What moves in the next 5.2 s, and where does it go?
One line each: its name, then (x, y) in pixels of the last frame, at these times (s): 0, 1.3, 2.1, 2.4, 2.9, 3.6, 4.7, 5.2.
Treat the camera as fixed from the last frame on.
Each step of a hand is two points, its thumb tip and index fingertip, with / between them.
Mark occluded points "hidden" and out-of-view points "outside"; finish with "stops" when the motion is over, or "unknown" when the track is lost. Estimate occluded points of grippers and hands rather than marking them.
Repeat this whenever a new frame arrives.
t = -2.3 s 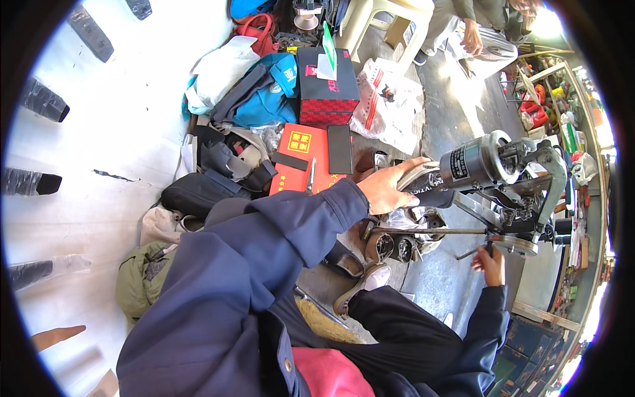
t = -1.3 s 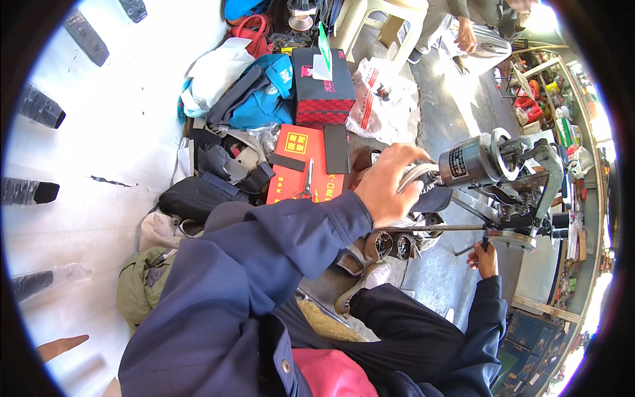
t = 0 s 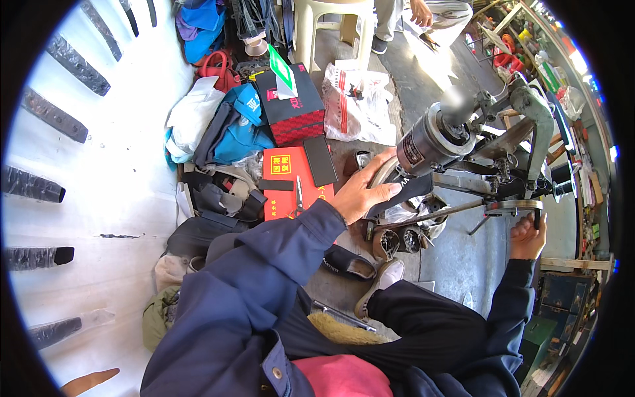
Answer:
large black-handled scissors: (300, 202) (300, 202) (300, 202) (300, 202) (300, 202) (300, 202) (297, 208) (356, 287)
left hand: (398, 189)/(399, 151) (398, 192)/(397, 159) (401, 188)/(398, 152) (402, 188)/(399, 152) (399, 188)/(392, 152) (392, 193)/(395, 166) (382, 207)/(396, 157) (380, 208)/(397, 155)
right hand: (540, 211)/(529, 214) (453, 195)/(458, 182) (468, 202)/(481, 164) (441, 203)/(459, 197) (458, 228)/(485, 195) (316, 245)/(318, 234) (291, 235)/(301, 230) (340, 291)/(351, 277)

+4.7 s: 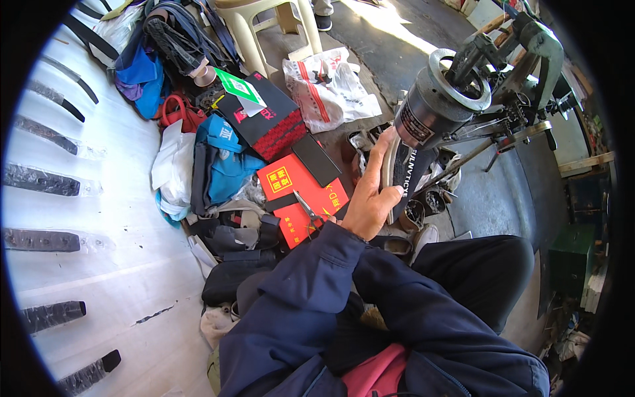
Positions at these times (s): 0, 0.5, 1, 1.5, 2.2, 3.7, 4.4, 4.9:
black slip-on shoe with white lettering: (409, 171) (407, 170) (408, 169) (406, 165) (408, 162) (411, 157) (407, 162) (406, 164)
large black-handled scissors: (312, 215) (400, 274) (438, 240) (429, 226) (426, 224) (414, 225) (429, 225) (426, 239)
right hand: (317, 243)/(325, 234) (385, 281)/(390, 263) (465, 235)/(424, 266) (457, 214)/(426, 258) (456, 212)/(421, 254) (444, 219)/(406, 256) (455, 223)/(413, 258) (449, 233)/(411, 270)

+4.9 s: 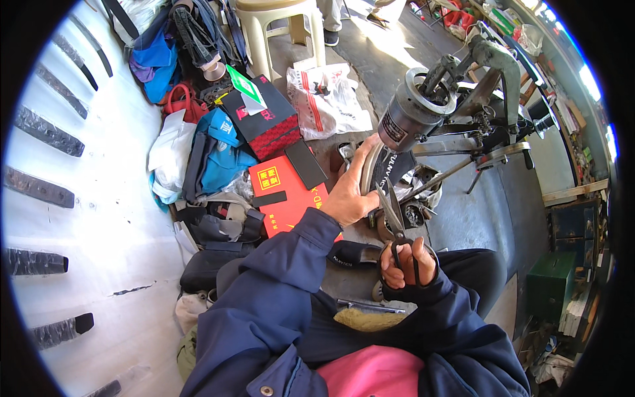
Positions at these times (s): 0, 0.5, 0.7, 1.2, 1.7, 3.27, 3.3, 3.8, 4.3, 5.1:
large black-handled scissors: (399, 232) (401, 230) (403, 228) (407, 224) (411, 222) (414, 220) (414, 220) (415, 218) (414, 218) (400, 226)
left hand: (376, 196)/(376, 138) (376, 195)/(378, 138) (377, 196)/(377, 138) (377, 196)/(379, 138) (377, 195)/(378, 136) (380, 193)/(378, 135) (380, 193)/(378, 135) (381, 194)/(378, 137) (375, 174)/(372, 156) (368, 170)/(365, 168)
right hand: (422, 234)/(385, 267) (418, 235)/(390, 264) (417, 234)/(391, 263) (422, 233)/(396, 257) (426, 232)/(404, 254) (435, 225)/(411, 253) (435, 225)/(411, 253) (437, 220)/(412, 252) (431, 220)/(406, 252) (423, 225)/(387, 265)

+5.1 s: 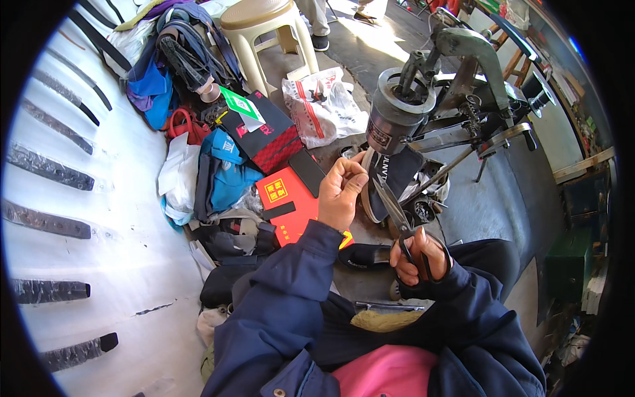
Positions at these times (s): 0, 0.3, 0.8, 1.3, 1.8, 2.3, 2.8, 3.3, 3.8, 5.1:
black slip-on shoe with white lettering: (389, 181) (389, 181) (389, 181) (389, 181) (383, 174) (381, 176) (383, 175) (387, 174) (387, 173) (394, 164)
large black-handled scissors: (403, 226) (407, 230) (397, 228) (404, 218) (402, 221) (396, 214) (386, 207) (393, 223) (388, 214) (319, 229)
left hand: (366, 174)/(362, 173) (366, 175)/(364, 174) (369, 177)/(367, 175) (354, 166)/(361, 169) (375, 187)/(367, 148) (370, 192)/(366, 158) (371, 188)/(372, 161) (372, 186)/(375, 163) (373, 185)/(374, 163) (388, 189)/(366, 144)
right hand: (425, 224)/(393, 266) (420, 223)/(392, 270) (404, 228)/(383, 261) (416, 219)/(391, 250) (421, 224)/(395, 252) (422, 210)/(393, 246) (418, 207)/(394, 243) (434, 211)/(399, 255) (427, 203)/(400, 241) (334, 249)/(336, 235)

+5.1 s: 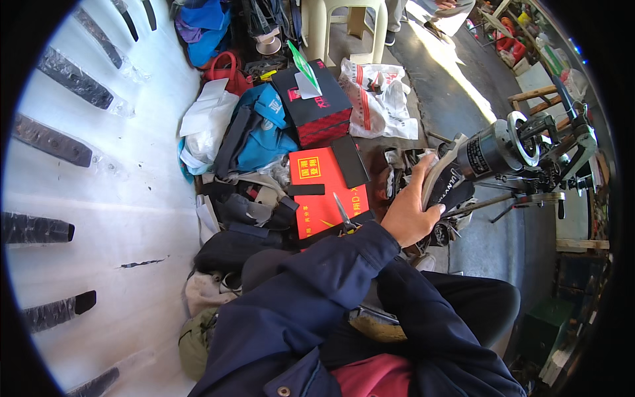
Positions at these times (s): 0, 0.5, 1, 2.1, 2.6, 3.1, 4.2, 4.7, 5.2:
black slip-on shoe with white lettering: (446, 184) (403, 180) (405, 215) (426, 88) (426, 88) (426, 88) hidden hidden hidden
large black-handled scissors: (347, 222) (341, 225) (341, 225) (341, 225) (341, 225) (341, 225) (341, 225) (345, 223) (366, 235)
short wide black strip: (306, 190) (306, 190) (306, 190) (306, 190) (306, 190) (306, 190) (365, 179) (365, 141) (360, 136)
left hand: (441, 208)/(433, 156) (399, 202)/(386, 169) (402, 238)/(389, 208) (410, 201)/(417, 197) (284, 112)/(291, 99) (257, 107)/(260, 95) (352, 176)/(348, 166) (337, 143)/(347, 139) (338, 140)/(339, 140)
right hand: (348, 245)/(353, 231) (411, 236)/(413, 225) (408, 216)/(411, 217) (398, 257)/(401, 251) (389, 268)/(392, 265) (376, 230)/(375, 228) (379, 188)/(382, 181) (348, 243)/(358, 233) (353, 250)/(360, 240)

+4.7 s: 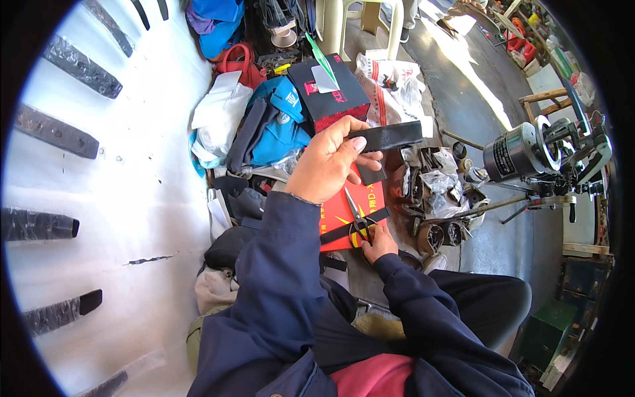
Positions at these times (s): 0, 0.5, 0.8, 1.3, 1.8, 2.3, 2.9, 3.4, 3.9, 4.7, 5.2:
large black-handled scissors: (359, 220) (382, 234) (416, 253) (438, 290) (435, 291) (433, 288) (425, 286) (421, 277) (408, 279) (479, 301) (486, 314)
short wide black strip: (385, 137) (381, 132) (408, 166) (438, 242) (434, 248) (437, 250) (427, 243) hidden hidden (441, 298) (436, 295)
left hand: (361, 138)/(371, 135) (361, 135)/(362, 135) (396, 177)/(397, 177) (430, 256)/(430, 254) (425, 257)/(426, 257) (438, 249)/(450, 234) (418, 237)/(436, 240) (290, 167)/(296, 172) (279, 189)/(274, 186) (461, 306)/(468, 290) (443, 309)/(445, 301)
right hand: (362, 241)/(372, 230) (368, 248)/(375, 238) (404, 269)/(405, 268) (432, 302)/(418, 298) (428, 300)/(417, 298) (423, 295)/(414, 296) (409, 293)/(411, 302) (406, 289)/(410, 296) (395, 288)/(399, 295) (451, 313)/(460, 306) (463, 318)/(460, 315)

